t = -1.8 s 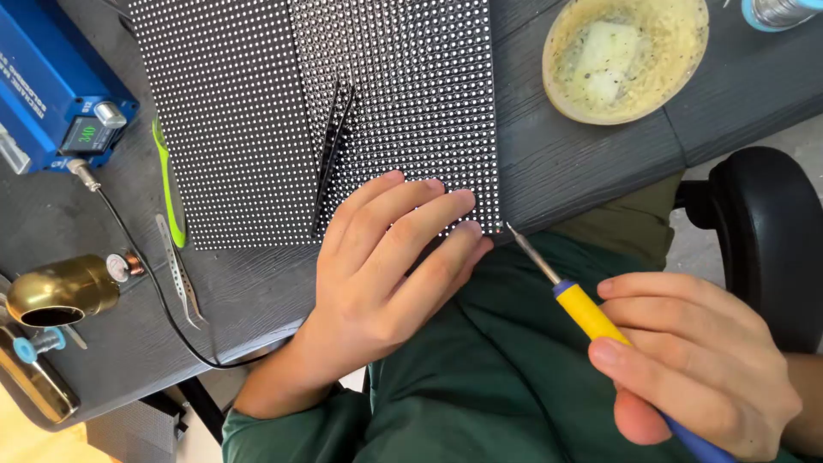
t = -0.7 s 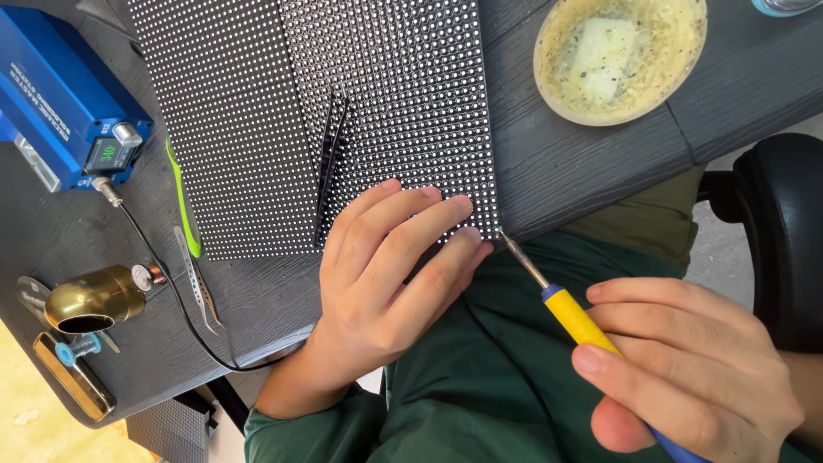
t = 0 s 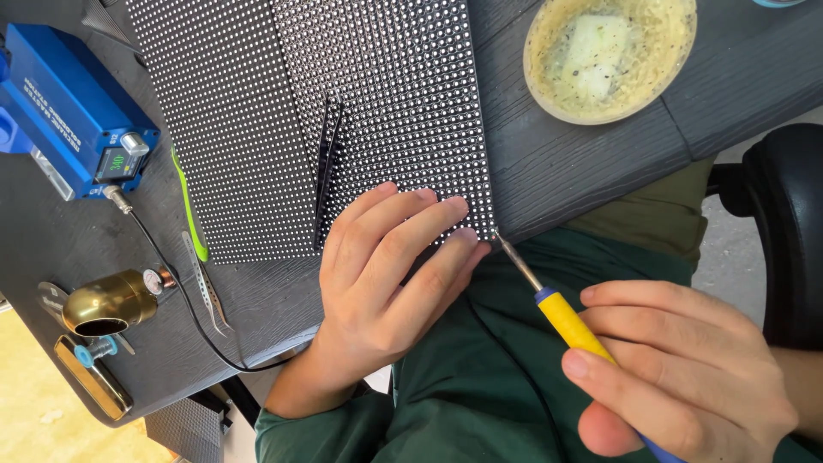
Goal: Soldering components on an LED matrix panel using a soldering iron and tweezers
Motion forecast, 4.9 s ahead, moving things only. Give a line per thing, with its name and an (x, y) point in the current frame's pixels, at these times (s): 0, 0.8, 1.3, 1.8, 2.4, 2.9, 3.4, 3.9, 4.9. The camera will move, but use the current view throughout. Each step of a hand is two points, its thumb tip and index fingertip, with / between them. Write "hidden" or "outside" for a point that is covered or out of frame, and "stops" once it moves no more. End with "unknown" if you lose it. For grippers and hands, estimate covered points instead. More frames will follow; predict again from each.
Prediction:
blue and yellow soldering iron: (595, 358) (593, 361) (623, 369) (633, 350) (613, 343) (608, 340) (603, 338) (603, 344) (601, 347)
black curved tweezers: (325, 170) (325, 170) (317, 161) (426, 284) (410, 261) stops
left hand: (480, 244)/(467, 241) (487, 245)/(466, 242) (302, 178)/(297, 172) (427, 317)/(378, 295) (435, 249)/(449, 236) (425, 248)/(445, 243) stops
right hand: (587, 448)/(582, 365) (577, 457)/(578, 367) outside/(605, 377) (676, 462)/(627, 385) (673, 462)/(591, 371) (658, 456)/(589, 367) (645, 458)/(581, 361) (637, 459)/(578, 366) outside/(575, 367)

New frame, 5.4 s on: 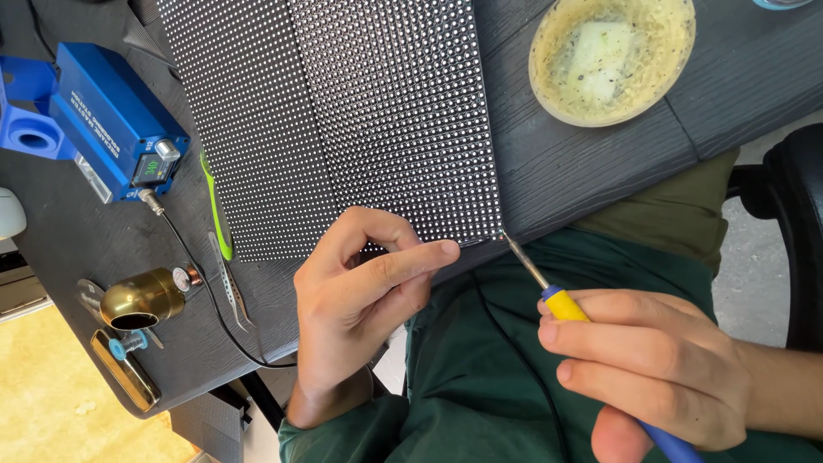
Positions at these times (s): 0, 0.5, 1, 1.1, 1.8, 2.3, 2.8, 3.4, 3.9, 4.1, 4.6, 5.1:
blue and yellow soldering iron: (594, 345) (595, 346) (594, 349) (594, 348) (673, 335) (661, 324) (644, 321) (634, 330) (637, 330) (635, 327) (651, 312) (644, 253)
black curved tweezers: (414, 264) (415, 263) (414, 264) (415, 265) (414, 263) (410, 269) (412, 273) (413, 272) (411, 271) (408, 271) (358, 207) (288, 203)
left hand: (431, 251)/(448, 246) (431, 255)/(450, 245) (430, 255)/(449, 248) (430, 254)/(449, 248) (428, 252)/(449, 245) (424, 254)/(438, 249) (428, 255)/(442, 251) (428, 255)/(442, 251) (430, 254)/(441, 252) (427, 253)/(435, 246) (356, 212)/(344, 206) (199, 267)/(197, 259)
right hand: (616, 457)/(567, 364) (619, 459)/(569, 367) outside/(567, 370) (612, 460)/(568, 366) (737, 457)/(647, 352) (740, 457)/(654, 362) (725, 443)/(635, 361) (684, 435)/(615, 363) (689, 437)/(614, 363) (685, 437)/(614, 363) (708, 428)/(633, 355) (647, 288)/(614, 243)

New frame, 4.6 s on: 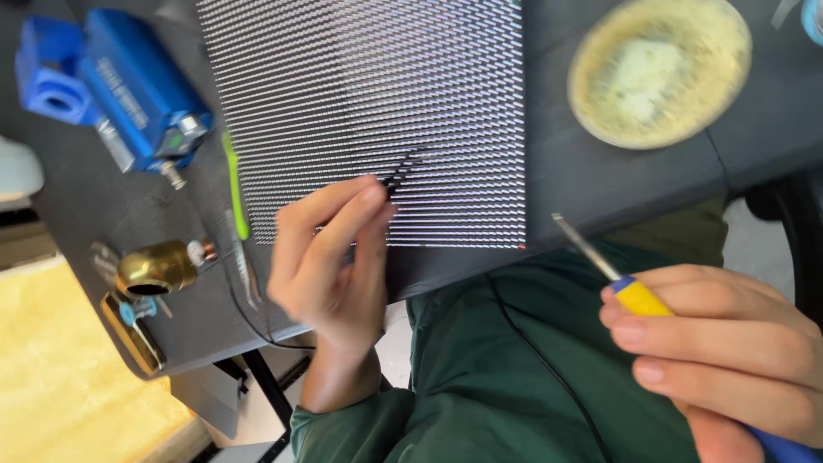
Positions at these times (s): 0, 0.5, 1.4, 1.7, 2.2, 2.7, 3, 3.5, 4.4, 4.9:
blue and yellow soldering iron: (674, 334) (670, 273) (605, 260) (391, 439) outside (302, 374) (296, 353) (290, 282) (309, 421) (156, 354)
black curved tweezers: (377, 195) (311, 181) (314, 173) stops
small copper wire spool with white label: (201, 251) (201, 251) (201, 251) (158, 260) (388, 221) (388, 212) stops
left hand: (380, 204)/(371, 197) (218, 245)/(216, 236) (129, 328)/(105, 295) (104, 357)/(72, 346) (293, 331)/(245, 323) (255, 330)/(228, 309) (306, 302)/(243, 295) (269, 309)/(219, 302) (325, 460)/outside (92, 363)/(199, 334)
right hand: (723, 458)/(649, 375) (670, 308)/(637, 259) (614, 286)/(562, 259) outside/(417, 439) outside (300, 432)/(336, 363) (295, 372)/(311, 340) (286, 296)/(274, 267) (294, 447)/(278, 432) (720, 90)/(724, 4)

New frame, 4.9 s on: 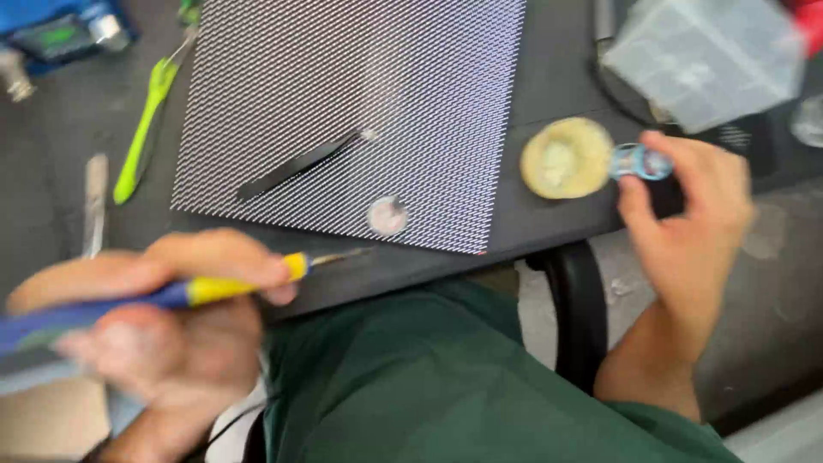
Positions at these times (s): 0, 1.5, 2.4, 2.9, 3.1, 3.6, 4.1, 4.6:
blue and yellow soldering iron: (195, 291) (150, 277) (190, 258) (188, 259) (188, 258) (190, 258) (198, 258) (200, 259)
blue spool of solder wire: (640, 162) (395, 301) (381, 292) (379, 292) (378, 291) (380, 292) (524, 225) (504, 178)
left hand: (124, 281)/(234, 281) (169, 284)/(155, 261) (216, 259)/(204, 252) (212, 260)/(206, 252) (212, 259)/(205, 252) (213, 262)/(206, 254) stops
right hand: (634, 177)/(649, 141) (368, 305)/(394, 288) (355, 291)/(381, 278) (355, 291)/(380, 278) (354, 290)/(380, 277) (358, 293)/(386, 280) (504, 233)/(534, 208) (508, 206)/(520, 192)

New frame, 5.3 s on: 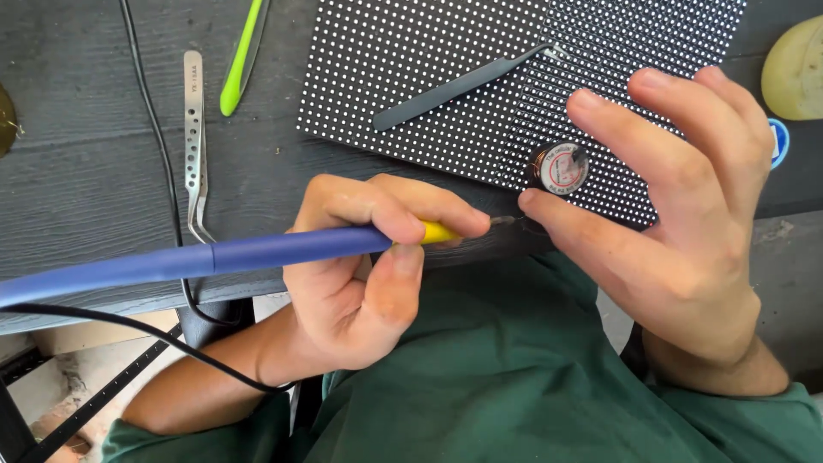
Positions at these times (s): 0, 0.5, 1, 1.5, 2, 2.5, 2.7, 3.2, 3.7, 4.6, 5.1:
blue and yellow soldering iron: (383, 238) (429, 274) (501, 249) (482, 253) (420, 223) (431, 217) (430, 217) (430, 217) (430, 220) stops
left hand: (408, 241)/(400, 230) (449, 296)/(465, 275) (558, 244)/(557, 216) (513, 252)/(523, 248) (439, 218)/(427, 199) (449, 212)/(438, 197) (446, 213)/(437, 200) (447, 214)/(437, 201) (447, 218)/(438, 204) stops
right hand: (531, 179)/(548, 182) (560, 215)/(546, 211) (574, 230)/(556, 218) (584, 217)/(562, 218) (570, 196)/(559, 209) (569, 197)/(562, 211) (563, 198)/(563, 209) (563, 197)/(561, 208) (560, 199)/(560, 208) (565, 201)/(558, 212) (558, 203)/(558, 209)

